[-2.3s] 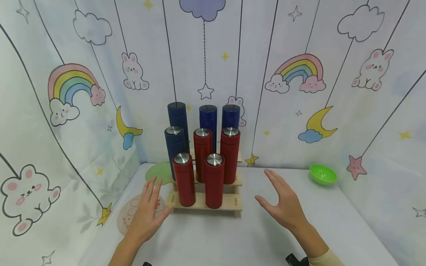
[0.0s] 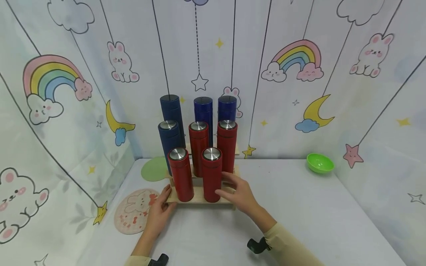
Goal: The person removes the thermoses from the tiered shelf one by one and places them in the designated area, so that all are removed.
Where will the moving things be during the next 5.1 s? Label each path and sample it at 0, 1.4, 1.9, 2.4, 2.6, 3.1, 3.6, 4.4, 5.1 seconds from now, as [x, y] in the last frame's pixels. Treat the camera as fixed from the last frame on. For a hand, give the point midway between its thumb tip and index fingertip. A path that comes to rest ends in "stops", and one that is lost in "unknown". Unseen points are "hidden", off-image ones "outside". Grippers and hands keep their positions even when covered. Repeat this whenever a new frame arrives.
red thermos with steel lid: [212, 176] [212, 176] [215, 177] [223, 177] [226, 178] [232, 176] [238, 174] [253, 167] [255, 160]
right hand: [219, 183] [215, 181] [218, 182] [225, 183] [229, 183] [234, 181] [241, 180] [255, 172] [258, 163]

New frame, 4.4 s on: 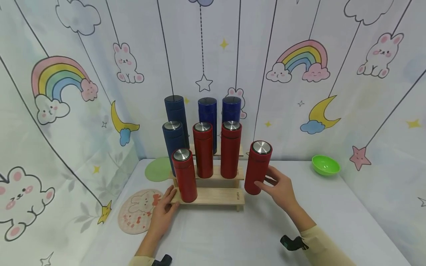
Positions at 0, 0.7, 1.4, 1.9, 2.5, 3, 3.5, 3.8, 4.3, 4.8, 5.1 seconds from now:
red thermos with steel lid: [257, 168] [259, 158] [257, 156] [256, 156] [256, 156] [256, 156] [257, 152] stops
right hand: [260, 173] [262, 164] [261, 162] [260, 163] [260, 163] [263, 161] [269, 162] [266, 162] [255, 161] [245, 160] [240, 159]

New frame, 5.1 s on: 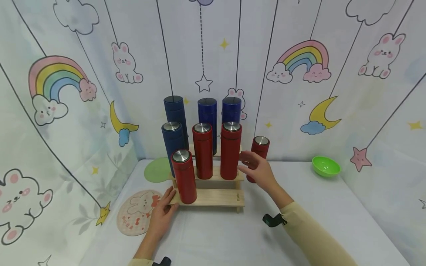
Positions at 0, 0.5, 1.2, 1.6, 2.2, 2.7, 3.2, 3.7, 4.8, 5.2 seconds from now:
red thermos with steel lid: [230, 151] [230, 152] [230, 151] [230, 152] [237, 151] [244, 152] [253, 154] [260, 155] [279, 157] [282, 157]
right hand: [240, 160] [235, 159] [233, 158] [233, 159] [239, 160] [247, 160] [254, 162] [262, 162] [281, 164] [283, 164]

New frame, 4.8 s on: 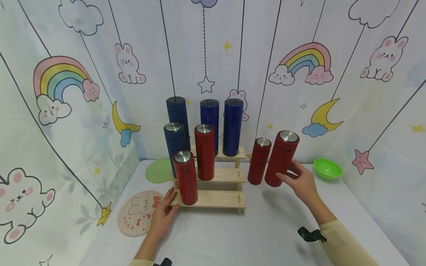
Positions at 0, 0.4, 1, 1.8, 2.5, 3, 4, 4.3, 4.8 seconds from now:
right hand: [282, 166] [285, 165] [285, 162] [285, 164] [283, 166] [284, 167] [289, 165] [282, 166] [267, 170]

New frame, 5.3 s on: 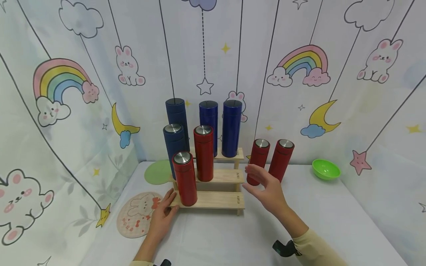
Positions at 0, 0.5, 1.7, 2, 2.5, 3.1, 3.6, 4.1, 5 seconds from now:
red thermos with steel lid: [185, 180] [185, 180] [185, 180] [185, 180] [185, 179] [185, 180] [186, 181] [197, 181] [226, 178]
right hand: [247, 176] [226, 180] [198, 184] [193, 184] [189, 183] [188, 183] [190, 185] [199, 185] [229, 182]

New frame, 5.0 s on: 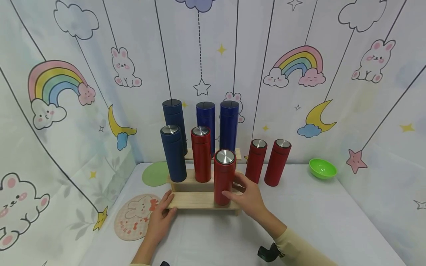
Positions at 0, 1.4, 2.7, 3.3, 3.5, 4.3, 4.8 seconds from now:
red thermos with steel lid: [224, 178] [273, 173] [299, 164] [296, 164] stops
right hand: [226, 183] [277, 178] [303, 167] [300, 167] [301, 167] [312, 164] [286, 162]

